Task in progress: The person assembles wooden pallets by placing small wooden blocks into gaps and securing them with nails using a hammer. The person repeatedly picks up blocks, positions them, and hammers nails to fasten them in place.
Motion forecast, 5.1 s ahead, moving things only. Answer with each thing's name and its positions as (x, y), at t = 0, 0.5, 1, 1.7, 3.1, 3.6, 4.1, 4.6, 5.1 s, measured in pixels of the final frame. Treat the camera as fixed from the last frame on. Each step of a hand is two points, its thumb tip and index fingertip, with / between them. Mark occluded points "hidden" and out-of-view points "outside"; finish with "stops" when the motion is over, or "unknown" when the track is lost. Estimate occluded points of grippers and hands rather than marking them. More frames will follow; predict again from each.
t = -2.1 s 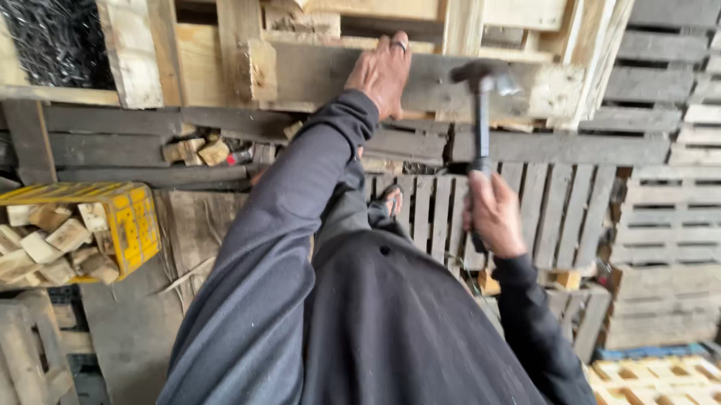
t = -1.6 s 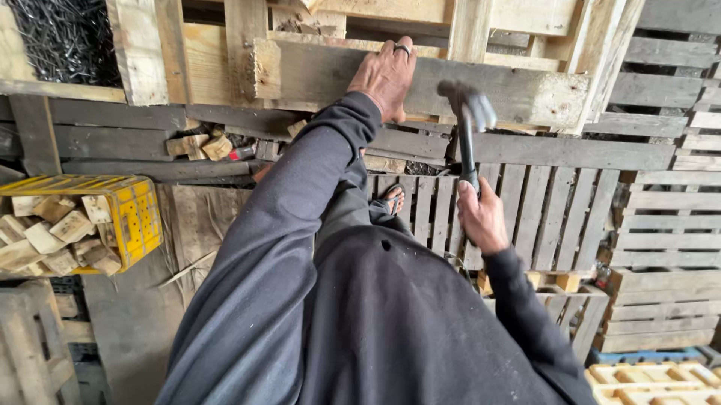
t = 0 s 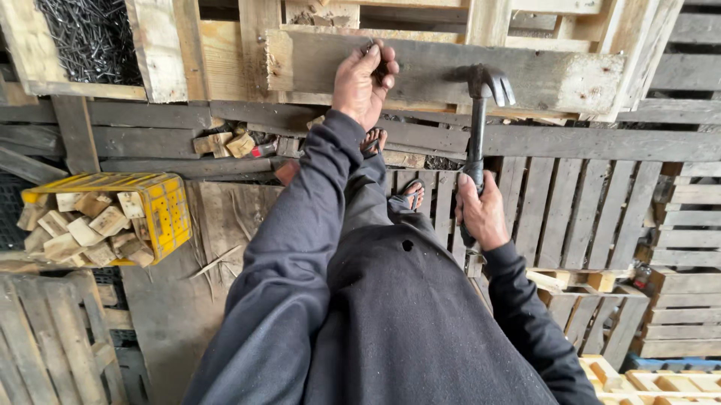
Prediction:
claw hammer with black handle: (477, 141) (482, 148) (481, 155) (490, 149) (622, 217) (583, 194) (468, 76) outside outside
weathered grey plank with attached blocks: (442, 72) (442, 72) (442, 72) (442, 72) (444, 69) (446, 73) (441, 71) (416, 69) (394, 67)
handful of steel nails: (373, 51) (399, 65) (426, 60) (431, 81) hidden hidden hidden hidden hidden
left hand: (376, 47)/(382, 47) (397, 57)/(400, 59) (427, 67)/(424, 64) (424, 73)/(424, 74) (406, 16)/(386, 50) (409, 19)/(388, 50) (411, 19)/(399, 16) (269, 81)/(260, 82) (287, 79)/(290, 74)
right hand: (462, 178)/(464, 184) (465, 182)/(471, 190) (464, 189)/(467, 194) (488, 196)/(482, 196) (543, 187)/(517, 175) (495, 184)/(499, 169) (485, 131)/(492, 135) outside outside

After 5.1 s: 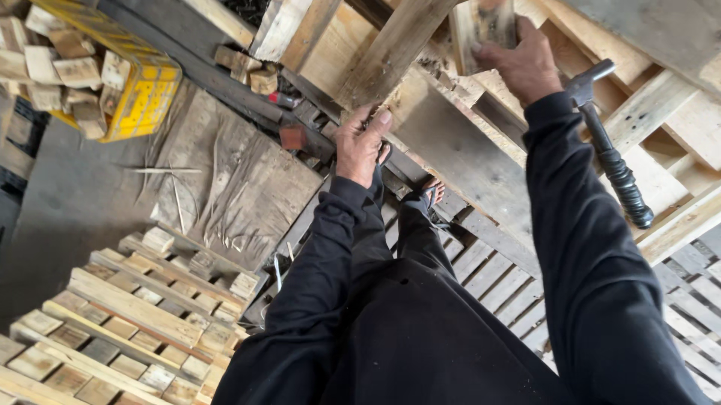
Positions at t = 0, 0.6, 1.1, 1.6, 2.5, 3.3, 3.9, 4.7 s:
weathered grey plank with attached blocks: (479, 169) (477, 192) (479, 178) (500, 174) (493, 186) (492, 181) (487, 181) (505, 192)
brownish wooden block with nail holes: (484, 32) (476, 115) (473, 164) (418, 141) hidden hidden hidden hidden
left hand: (385, 116)/(387, 107) (383, 144)/(384, 131) (390, 122)/(382, 105) (385, 88)/(385, 82) (387, 87)/(379, 96) (394, 91)/(387, 93) (397, 94)/(396, 89) (343, 134)/(349, 132)
right hand: (475, 49)/(500, 24) (457, 107)/(464, 88) (471, 161)/(468, 158) (417, 152)/(438, 124) (415, 140)/(418, 126) (413, 141)/(422, 117) (433, 137)/(431, 119) (391, 236)/(401, 204)

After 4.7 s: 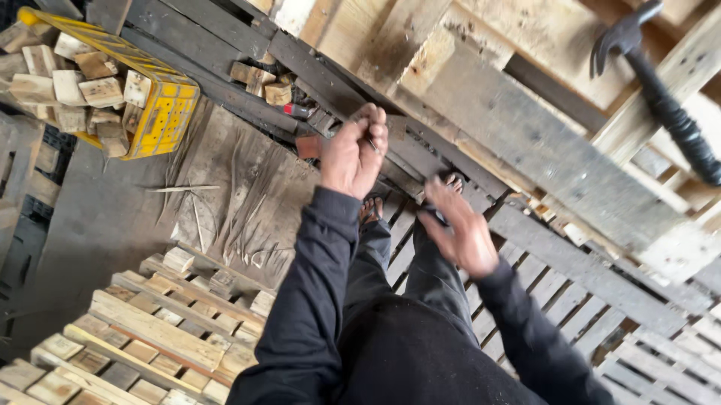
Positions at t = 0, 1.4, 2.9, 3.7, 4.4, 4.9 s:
claw hammer with black handle: (653, 88) (509, 181) (493, 157) (502, 130) (652, 76) (549, 89)
handful of steel nails: (373, 139) (449, 54) hidden hidden hidden hidden
left hand: (364, 113)/(370, 109) (446, 61)/(445, 57) (415, 19)/(407, 29) (409, 35)/(394, 38) (400, 36)/(395, 42) (404, 48)/(401, 44)
right hand: (422, 219)/(430, 183) (494, 243)/(496, 237) (485, 205)/(487, 210) (502, 166)/(505, 164) (572, 180)/(559, 198) (525, 169)/(525, 165)

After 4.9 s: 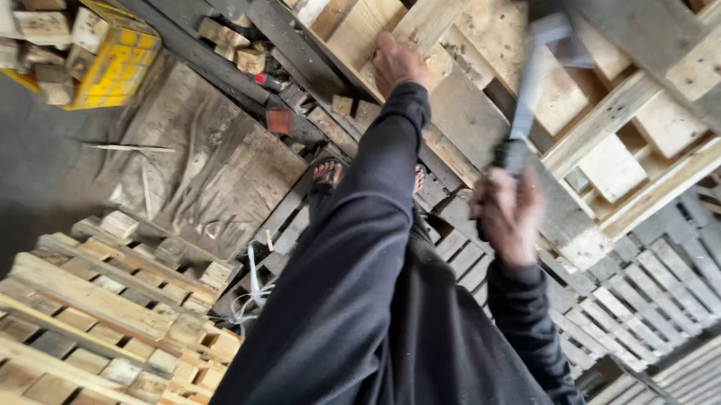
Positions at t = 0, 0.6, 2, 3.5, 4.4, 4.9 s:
claw hammer with black handle: (523, 118) (501, 146) (470, 186) (555, 166) (468, 173) (452, 182)
left hand: (402, 50)/(399, 45) (397, 39)/(383, 48) (437, 81)/(433, 82) (451, 31)/(432, 57) (440, 18)/(434, 33) (420, 31)/(408, 42)
right hand: (494, 179)/(493, 174) (481, 181)/(478, 175) (453, 219)/(451, 223) (518, 222)/(492, 230) (460, 205)/(463, 212) (444, 226)/(449, 226)

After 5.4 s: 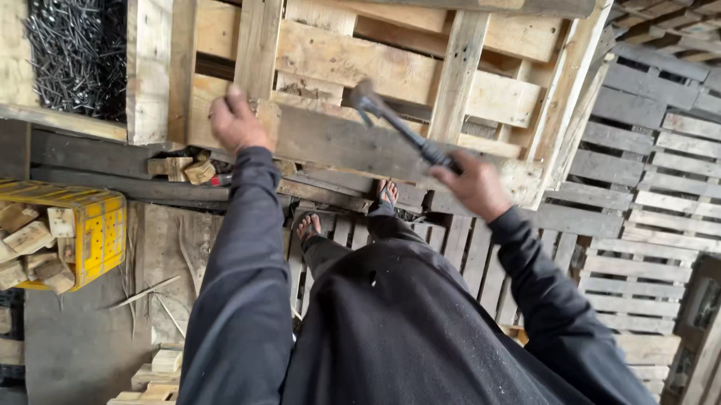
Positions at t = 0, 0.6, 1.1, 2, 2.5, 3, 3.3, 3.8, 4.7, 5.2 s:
claw hammer with black handle: (411, 135) (449, 73) stops
weathered grey plank with attached blocks: (389, 150) (381, 141) (316, 201) (239, 342) (181, 384) (179, 366) (178, 353) (160, 357) (165, 368) (173, 366)
brownish wooden block with nail holes: hidden hidden hidden outside outside (253, 403) (251, 381) (226, 369) hidden hidden
left hand: (224, 89)/(233, 98) (333, 140)/(324, 157) (274, 208)/(290, 199) (231, 387)/(232, 373) outside (265, 404)/(275, 384) (261, 380)/(267, 363) (238, 366)/(234, 352) (207, 403)/(209, 386) (204, 387)/(203, 381)
right hand: (436, 175)/(448, 165) (450, 134)/(458, 141) (398, 204)/(406, 192) (214, 346)/(197, 328) (188, 384)/outside (174, 388)/(174, 379) (176, 380)/(178, 365) (174, 384)/(169, 372) (145, 365)/(144, 362) (146, 367)/(150, 371)

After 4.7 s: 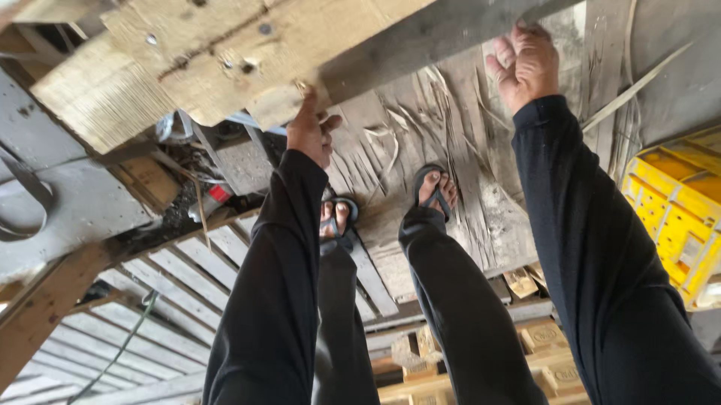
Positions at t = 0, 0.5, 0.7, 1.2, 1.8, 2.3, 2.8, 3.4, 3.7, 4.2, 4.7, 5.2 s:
weathered grey plank with attached blocks: (462, 28) (443, 35) (443, 35) (443, 35) (443, 35) (443, 35) hidden hidden hidden hidden hidden hidden
left hand: (302, 46)/(328, 72) (340, 90)/(353, 100) (403, 161)/(419, 158) outside outside outside outside outside outside outside outside outside
right hand: (518, 5)/(520, 7) (513, 32)/(502, 20) (450, 133)/(437, 144) outside outside outside outside outside outside outside outside outside

